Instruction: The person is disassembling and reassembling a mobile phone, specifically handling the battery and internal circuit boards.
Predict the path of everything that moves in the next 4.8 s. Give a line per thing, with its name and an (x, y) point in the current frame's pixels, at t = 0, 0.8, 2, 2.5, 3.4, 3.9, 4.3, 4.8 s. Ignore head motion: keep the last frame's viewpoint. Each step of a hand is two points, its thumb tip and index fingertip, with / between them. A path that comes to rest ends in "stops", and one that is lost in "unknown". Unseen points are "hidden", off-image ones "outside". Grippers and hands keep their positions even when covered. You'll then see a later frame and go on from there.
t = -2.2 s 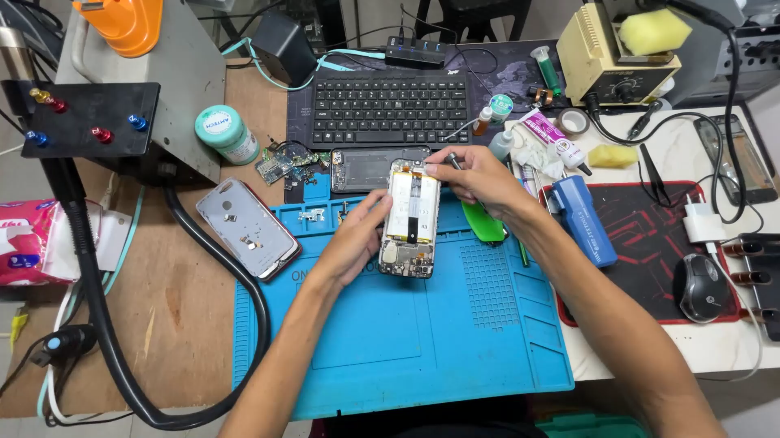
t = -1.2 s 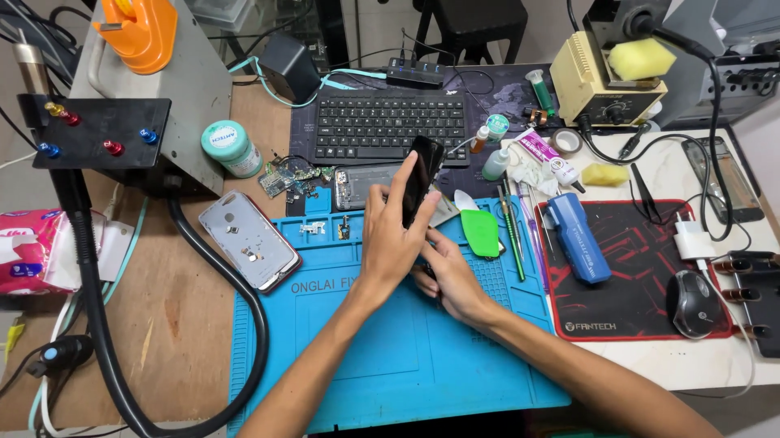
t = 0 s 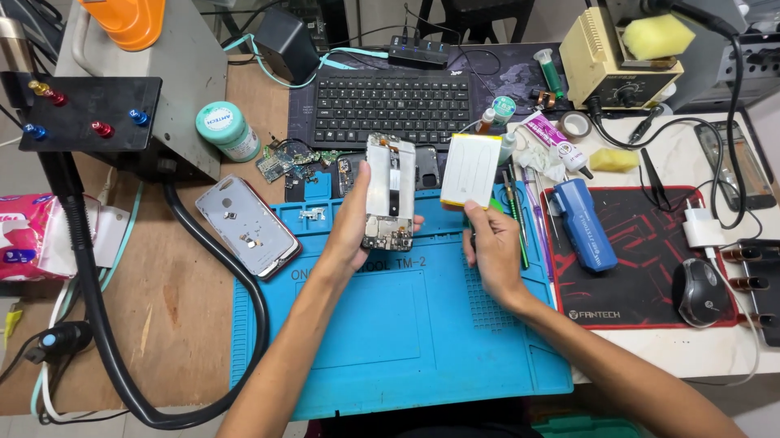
opened phone frame with screen: (390, 195) (423, 251) (415, 251) stops
white battery with yellow edges: (470, 170) (470, 148) (493, 143) (499, 141) (431, 156) (396, 139) (381, 146) (406, 156)
phone motherboard: (388, 232) (400, 286) (389, 278) stops
black precision screwdriver: hidden hidden hidden hidden hidden (453, 136) (497, 119) (498, 174)
black and silver pry blade: hidden hidden hidden hidden hidden hidden (449, 161) (476, 172)
left hand: (364, 164)/(397, 181) (419, 217)/(414, 216) (430, 175)/(418, 149) (435, 172)/(442, 140) (410, 172)/(408, 132) (382, 146)/(381, 144) (361, 144)/(367, 140) (385, 152)/(391, 145)
right hand: (467, 192)/(449, 230) (480, 169)/(473, 164) (502, 169)/(495, 176) (508, 166)/(500, 173) (459, 175)/(445, 163) (422, 135)/(425, 122) (470, 104)/(464, 119) (489, 150)/(474, 158)

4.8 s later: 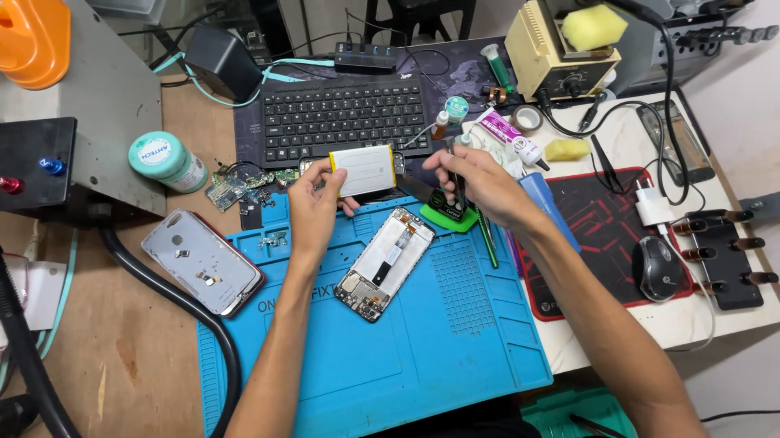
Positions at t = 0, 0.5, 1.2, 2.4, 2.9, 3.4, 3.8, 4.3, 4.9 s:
opened phone frame with screen: (385, 264) (385, 264) (385, 264) (385, 264) (385, 264) (384, 264) (384, 261) (350, 171) (380, 193)
white battery with yellow edges: (363, 170) (328, 172) (348, 175) (352, 181) (346, 182) stops
phone motherboard: (362, 296) (362, 296) (362, 296) (362, 296) (362, 296) (361, 296) (362, 294) (390, 182) (410, 156)
black precision screwdriver: (457, 180) (428, 162) (423, 163) (416, 165) (414, 165) (425, 171) (414, 181) (448, 175) (455, 158)
black and silver pry blade: (429, 195) (422, 219) stops
left hand: (341, 169)/(346, 161) (306, 164)/(311, 156) (328, 174)/(318, 153) (335, 179)/(334, 155) (335, 186)/(312, 152) (383, 225)/(384, 211) (384, 228)/(389, 200) (322, 178)/(307, 164) (297, 166)/(397, 177)
right hand: (445, 157)/(431, 166) (410, 166)/(420, 175) (409, 175)/(413, 172) (406, 175)/(404, 157) (406, 179)/(406, 156) (425, 172)/(420, 178) (414, 181)/(408, 180) (426, 165)/(414, 166) (435, 157)/(423, 150)

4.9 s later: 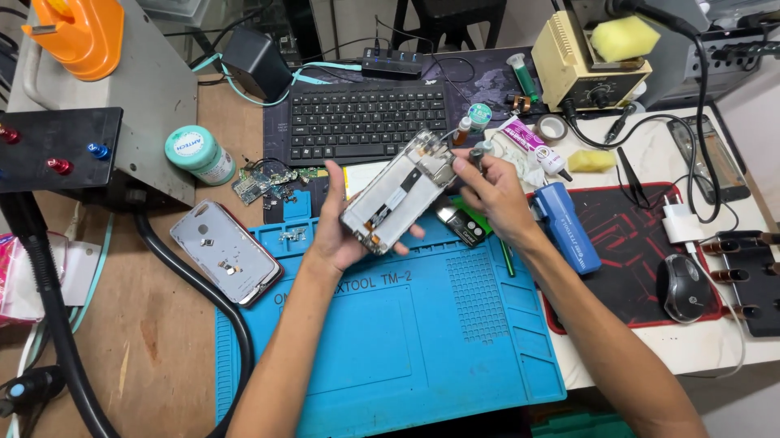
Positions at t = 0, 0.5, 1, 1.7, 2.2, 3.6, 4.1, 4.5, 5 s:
opened phone frame with screen: (400, 193) (398, 217) (397, 219) (393, 222) (397, 222) (366, 203) (378, 211) (379, 215) (381, 223)
phone motherboard: (431, 158) (415, 176) (417, 180) (416, 185) (423, 184) (376, 161) (397, 171) (398, 174) (409, 186)
black precision screwdriver: (477, 162) (463, 188) (461, 188) (456, 192) (458, 194) (430, 158) (446, 179) (442, 181) (446, 198)
left hand: (323, 161)/(418, 178) (392, 178)/(433, 222) (393, 198)/(419, 191) (398, 194)/(420, 198) (410, 185)/(432, 188) (352, 163)/(404, 201) (375, 174)/(415, 212) (379, 187)/(407, 188) (388, 186)/(419, 193)
right hand: (456, 160)/(444, 153) (436, 177)/(436, 168) (435, 183)/(436, 177) (443, 189)/(441, 183) (446, 190)/(444, 184) (433, 168)/(412, 113) (425, 169)/(418, 164) (417, 173)/(416, 169) (428, 186)/(432, 183)

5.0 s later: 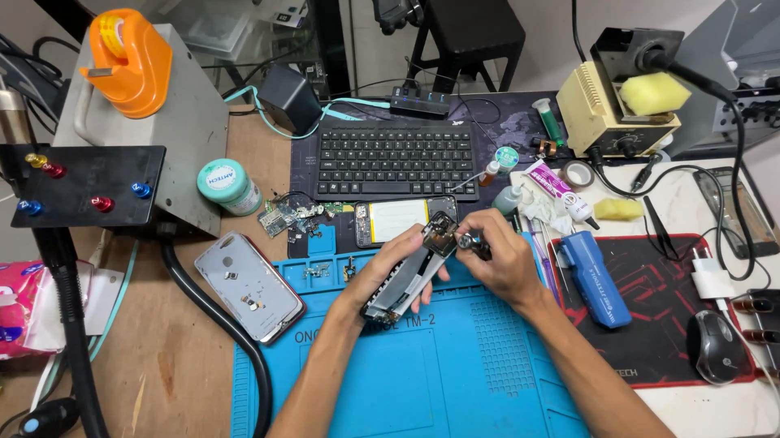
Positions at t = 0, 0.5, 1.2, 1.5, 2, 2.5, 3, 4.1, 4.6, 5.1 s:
opened phone frame with screen: (411, 270) (412, 272) (411, 261) (417, 265) (416, 266) (412, 266) (405, 258) (393, 252) (400, 299) (409, 305)
phone motherboard: (440, 234) (441, 236) (441, 227) (441, 224) (432, 224) (421, 226) (415, 216) (418, 205) (442, 201) (431, 189)
black precision screwdriver: (475, 246) (474, 248) (473, 245) (482, 248) (486, 241) (482, 236) (468, 198) (464, 195) (488, 178) (476, 178)
left hand: (421, 236)/(450, 241) (423, 237)/(452, 243) (419, 233)/(448, 233) (417, 219)/(468, 259) (405, 220)/(459, 244) (387, 221)/(451, 256) (383, 206)/(446, 248) (381, 195)/(436, 239) (434, 260)/(432, 275) (437, 218)/(431, 191)
right hand: (457, 232)/(462, 230) (454, 238)/(465, 237) (454, 232)/(457, 229) (467, 224)/(465, 220) (470, 220)/(463, 213) (462, 217)/(455, 212) (453, 199)/(441, 194) (433, 220)/(441, 203) (458, 192)/(453, 189) (449, 190)/(446, 183)

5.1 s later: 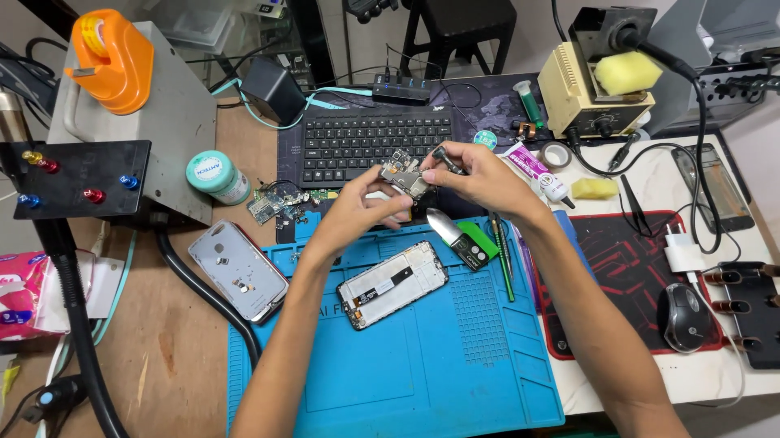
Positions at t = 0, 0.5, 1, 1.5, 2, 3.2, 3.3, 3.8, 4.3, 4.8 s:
phone motherboard: (406, 174) (394, 180) (388, 182) (391, 190) (390, 190) (345, 174) (351, 175) (362, 179) (384, 191) (381, 190)
black precision screwdriver: (448, 162) (428, 173) (422, 175) (421, 176) (424, 178) (439, 175) (437, 180) (437, 195) (439, 190) (438, 182)
left hand: (411, 202)/(407, 176) (406, 190)/(407, 178) (399, 193)/(400, 175) (399, 203)/(400, 187) (395, 199)/(398, 185) (339, 180)/(349, 173) (345, 180)/(353, 174) (357, 183)/(366, 180) (379, 192)/(388, 190) (377, 192)/(384, 188)
right hand: (423, 174)/(421, 168) (406, 178)/(405, 170) (396, 181)/(396, 172) (400, 190)/(402, 183) (398, 189)/(401, 183) (420, 192)/(417, 184) (420, 198)/(418, 192) (422, 218)/(422, 215) (435, 209)/(430, 200) (432, 200)/(430, 189)

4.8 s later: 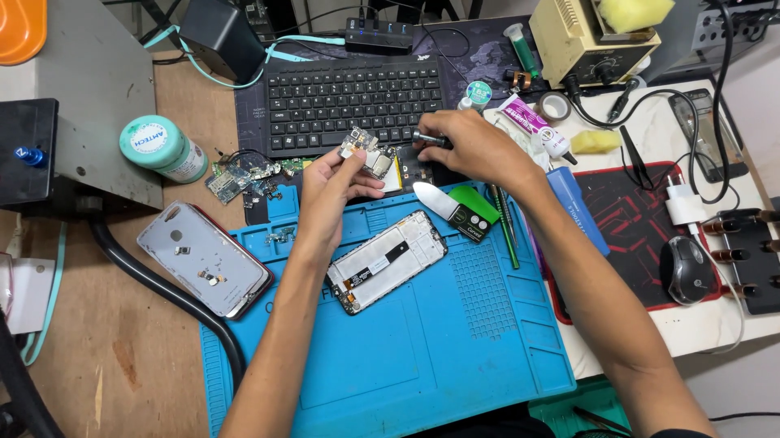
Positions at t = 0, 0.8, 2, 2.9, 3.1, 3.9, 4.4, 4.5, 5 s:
phone motherboard: (367, 153) (371, 154) (386, 167) (397, 172) (398, 174) (379, 167) stops
black precision screwdriver: (433, 140) (425, 172) (427, 131) (421, 142) (422, 145) (424, 154) (420, 165) (425, 155) (416, 173)
left hand: (362, 156)/(370, 151) (373, 159)/(375, 148) (389, 171)/(397, 159) (404, 186)/(410, 171) (405, 188)/(414, 177) (383, 172)/(389, 165) stops
right hand: (426, 162)/(423, 149) (424, 204)/(420, 184) (410, 141)/(406, 135) (399, 158)/(401, 151) (404, 164)/(409, 156) (423, 175)/(419, 169) (418, 188)/(416, 178) (421, 176)/(418, 172) (418, 187)/(409, 182)

